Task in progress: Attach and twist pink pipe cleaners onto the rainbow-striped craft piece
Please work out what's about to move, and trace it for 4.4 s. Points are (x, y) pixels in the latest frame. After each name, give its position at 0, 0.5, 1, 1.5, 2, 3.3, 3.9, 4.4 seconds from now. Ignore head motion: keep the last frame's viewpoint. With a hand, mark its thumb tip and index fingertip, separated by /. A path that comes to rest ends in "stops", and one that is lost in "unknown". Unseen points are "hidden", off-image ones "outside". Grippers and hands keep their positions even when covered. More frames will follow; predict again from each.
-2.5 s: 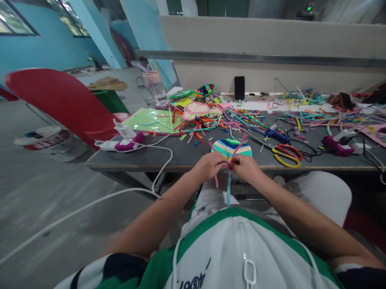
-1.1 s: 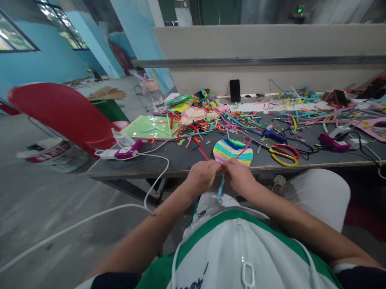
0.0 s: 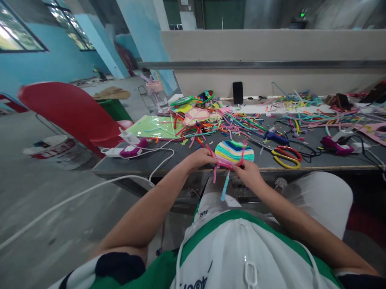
rainbow-striped pipe cleaner fan: (234, 153) (234, 154) (236, 156) (250, 153) (245, 157) (233, 157) (238, 158) (238, 159)
hot pink pipe cleaner: (226, 164) (227, 167) (231, 169) (238, 173) (239, 183) (233, 182) (238, 179) (237, 179)
left hand: (219, 162)/(216, 164) (216, 163)/(211, 166) (233, 184)/(233, 187) (239, 203)/(240, 199) (219, 170)/(227, 166) (230, 176)/(230, 167) (223, 169)/(226, 170) (228, 181)/(226, 179)
right hand: (235, 166)/(234, 169) (237, 168)/(237, 172) (261, 174)/(260, 168) (257, 174)/(253, 171) (256, 180)/(251, 177) (252, 180)/(249, 188) (250, 176)/(245, 174) (251, 175)/(246, 174)

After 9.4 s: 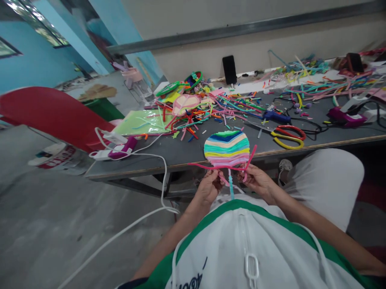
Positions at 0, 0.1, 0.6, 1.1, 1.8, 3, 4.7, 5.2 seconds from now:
rainbow-striped pipe cleaner fan: (227, 149) (227, 147) (227, 147) (228, 146) (226, 146) (250, 136) (248, 174) (243, 176)
hot pink pipe cleaner: (227, 168) (227, 167) (226, 166) (227, 165) (228, 166) (227, 160) (246, 146) (241, 150)
right hand: (243, 169)/(244, 166) (245, 166)/(243, 166) (248, 167)/(245, 166) (248, 164)/(245, 166) (246, 161)/(245, 162) (266, 157)/(267, 141) (266, 147)/(264, 142) (267, 155)/(264, 149)

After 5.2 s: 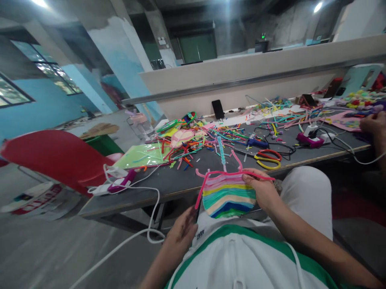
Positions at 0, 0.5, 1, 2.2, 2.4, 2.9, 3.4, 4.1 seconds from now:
rainbow-striped pipe cleaner fan: (229, 195) (226, 200) (222, 207) (223, 206) (223, 207) (221, 207) (228, 198) (226, 202)
hot pink pipe cleaner: (225, 173) (221, 185) (220, 192) (220, 192) (221, 192) (220, 191) (215, 188) (212, 196)
left hand: (194, 225)/(195, 207) (189, 207)/(170, 163) (212, 193)/(212, 189) (217, 193)/(216, 195) (217, 193)/(216, 195) (217, 192)/(217, 195) (204, 175)/(207, 164) (222, 183)/(222, 180)
right hand: (243, 176)/(243, 171) (236, 185)/(236, 181) (232, 190)/(231, 187) (229, 184)/(228, 187) (229, 186)/(227, 187) (228, 186)/(227, 186) (229, 174)/(231, 175) (223, 181)/(225, 181)

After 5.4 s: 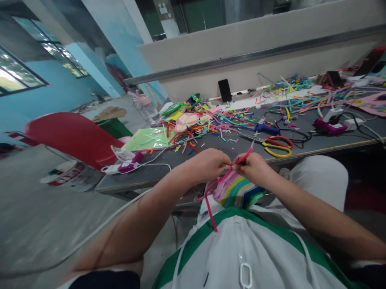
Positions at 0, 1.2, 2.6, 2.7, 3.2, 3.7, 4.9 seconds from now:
rainbow-striped pipe cleaner fan: (238, 190) (245, 188) (235, 184) (235, 184) (235, 187) (242, 185) (247, 172)
hot pink pipe cleaner: (218, 181) (220, 182) (218, 179) (218, 180) (213, 185) (215, 200) (228, 181)
right hand: (233, 168)/(233, 170) (232, 173)/(243, 171) (235, 168)/(231, 168) (234, 168)/(230, 167) (230, 172)/(230, 173) (235, 167)/(233, 168) (235, 158)/(233, 164)

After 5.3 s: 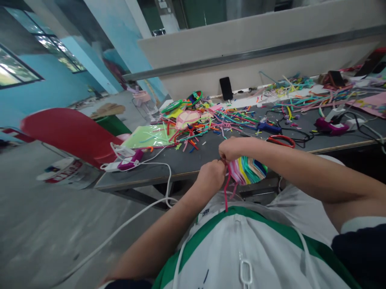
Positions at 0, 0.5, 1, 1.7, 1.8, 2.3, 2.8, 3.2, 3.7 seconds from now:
rainbow-striped pipe cleaner fan: (247, 170) (244, 174) (246, 175) (243, 177) (243, 178) (243, 179) (224, 146) (235, 148) (229, 151)
hot pink pipe cleaner: (228, 181) (225, 188) (224, 189) (221, 190) (221, 191) (226, 192) (217, 179) (224, 180) (223, 182)
left hand: (224, 167)/(222, 167) (224, 166)/(222, 172) (217, 170)/(219, 168) (221, 175)/(219, 176) (222, 177)/(220, 178) (226, 180)/(223, 179) (209, 164)/(209, 167) (207, 162)/(211, 166) (212, 168)/(211, 173)
right hand: (230, 160)/(227, 161) (227, 166)/(224, 166) (229, 167)/(225, 169) (226, 167)/(222, 170) (226, 168)/(223, 172) (226, 169)/(225, 173) (257, 143)/(259, 133) (241, 160)/(240, 153) (237, 162)/(235, 152)

